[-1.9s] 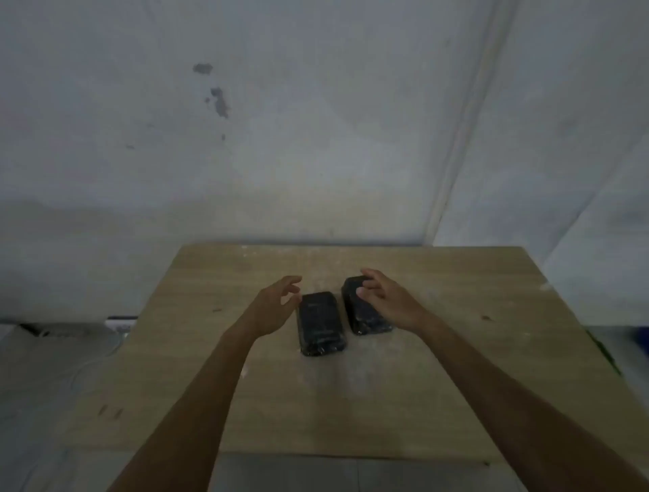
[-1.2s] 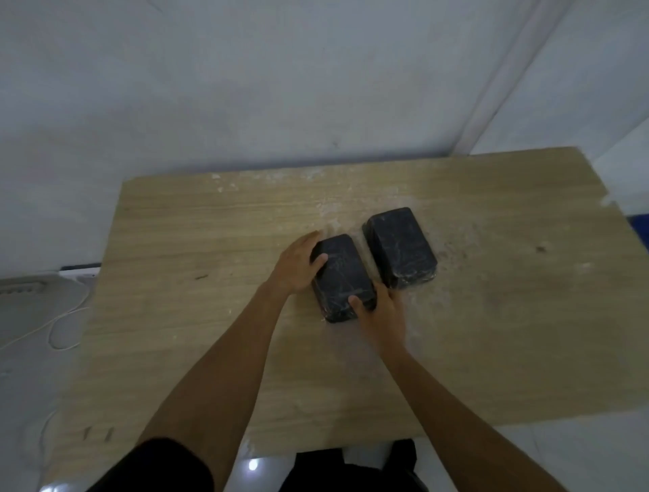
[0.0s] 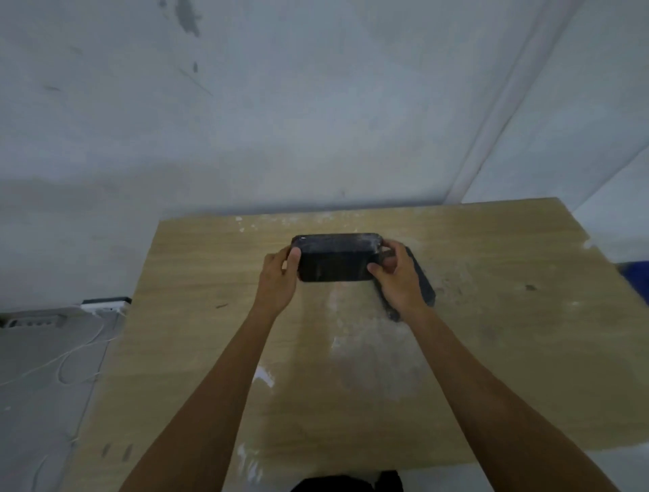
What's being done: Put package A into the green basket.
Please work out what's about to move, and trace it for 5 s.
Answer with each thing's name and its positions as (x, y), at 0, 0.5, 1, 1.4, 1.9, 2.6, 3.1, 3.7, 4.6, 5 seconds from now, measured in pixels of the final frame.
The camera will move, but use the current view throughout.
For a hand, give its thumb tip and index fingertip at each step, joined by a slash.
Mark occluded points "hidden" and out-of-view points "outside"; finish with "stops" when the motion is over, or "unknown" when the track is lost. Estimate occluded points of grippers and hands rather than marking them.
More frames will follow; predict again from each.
black wrapped package labelled A: (337, 257) (354, 230) (418, 240) (616, 273) outside outside outside outside (558, 288) (553, 286)
left hand: (295, 250)/(298, 247) (311, 235)/(307, 225) (378, 237)/(373, 212) (564, 260)/(552, 226) outside outside outside outside (550, 297)/(537, 287) (546, 295)/(533, 285)
right hand: (370, 264)/(380, 243) (394, 233)/(399, 231) (464, 253)/(474, 233) outside outside outside outside outside (578, 293)/(569, 284) (571, 291)/(564, 281)

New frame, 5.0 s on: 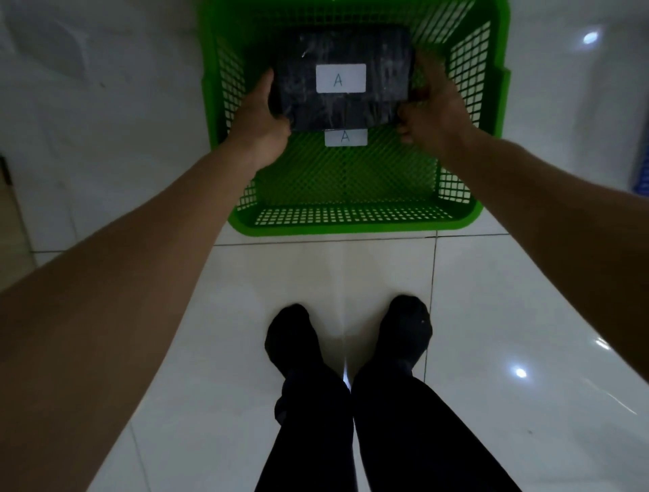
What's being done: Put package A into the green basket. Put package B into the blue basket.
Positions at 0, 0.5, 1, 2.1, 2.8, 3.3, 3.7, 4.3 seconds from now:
left hand: (291, 117)/(273, 66) (223, 61)/(228, 29) unknown
right hand: (403, 105)/(414, 54) (500, 35)/(469, 8) unknown

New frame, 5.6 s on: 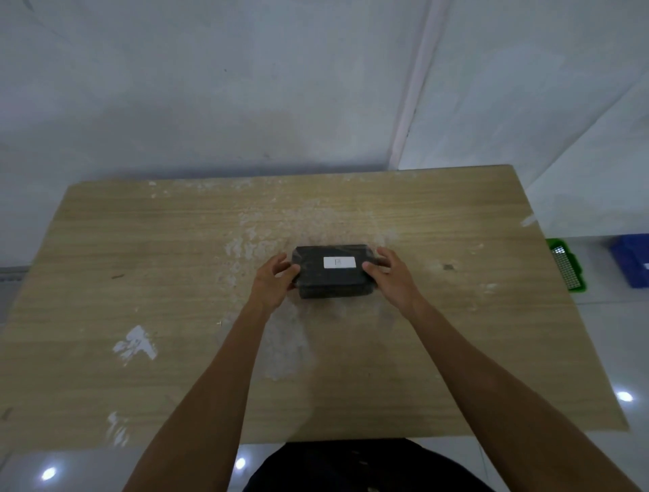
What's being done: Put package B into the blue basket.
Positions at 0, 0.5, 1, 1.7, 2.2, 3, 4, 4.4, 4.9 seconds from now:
black wrapped package labelled B: (334, 270) (335, 281) (337, 202) outside outside outside outside outside outside
left hand: (296, 266)/(284, 255) (298, 282)/(294, 264) (289, 198)/(284, 175) outside outside outside outside outside outside
right hand: (365, 262)/(374, 250) (365, 279)/(374, 260) (378, 196)/(390, 173) outside unknown

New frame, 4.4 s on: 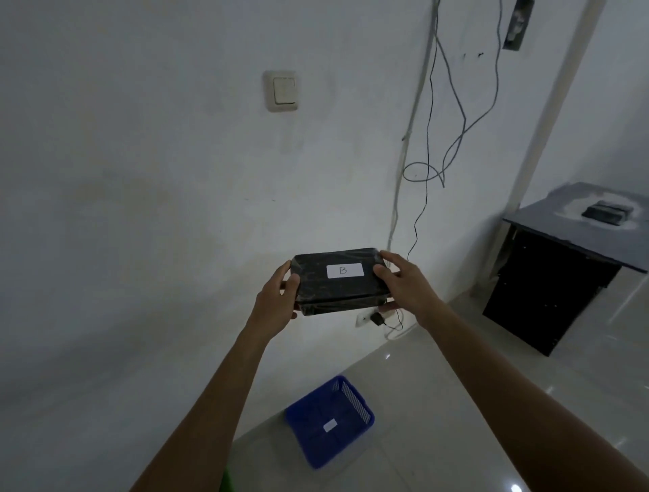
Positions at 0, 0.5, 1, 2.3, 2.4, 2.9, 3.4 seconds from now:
black wrapped package labelled B: (340, 280) (342, 248) (342, 273) (327, 409) (325, 410) (321, 407) (322, 400)
left hand: (295, 273)/(292, 259) (313, 245)/(305, 238) (325, 282)/(310, 272) (320, 423)/(306, 416) (317, 424)/(304, 417) (315, 421)/(302, 414) (314, 413)/(309, 414)
right hand: (375, 266)/(376, 254) (364, 237)/(362, 230) (360, 268)/(355, 257) (344, 405)/(337, 390) (341, 406)/(334, 392) (337, 404)/(333, 389) (336, 390)/(333, 377)

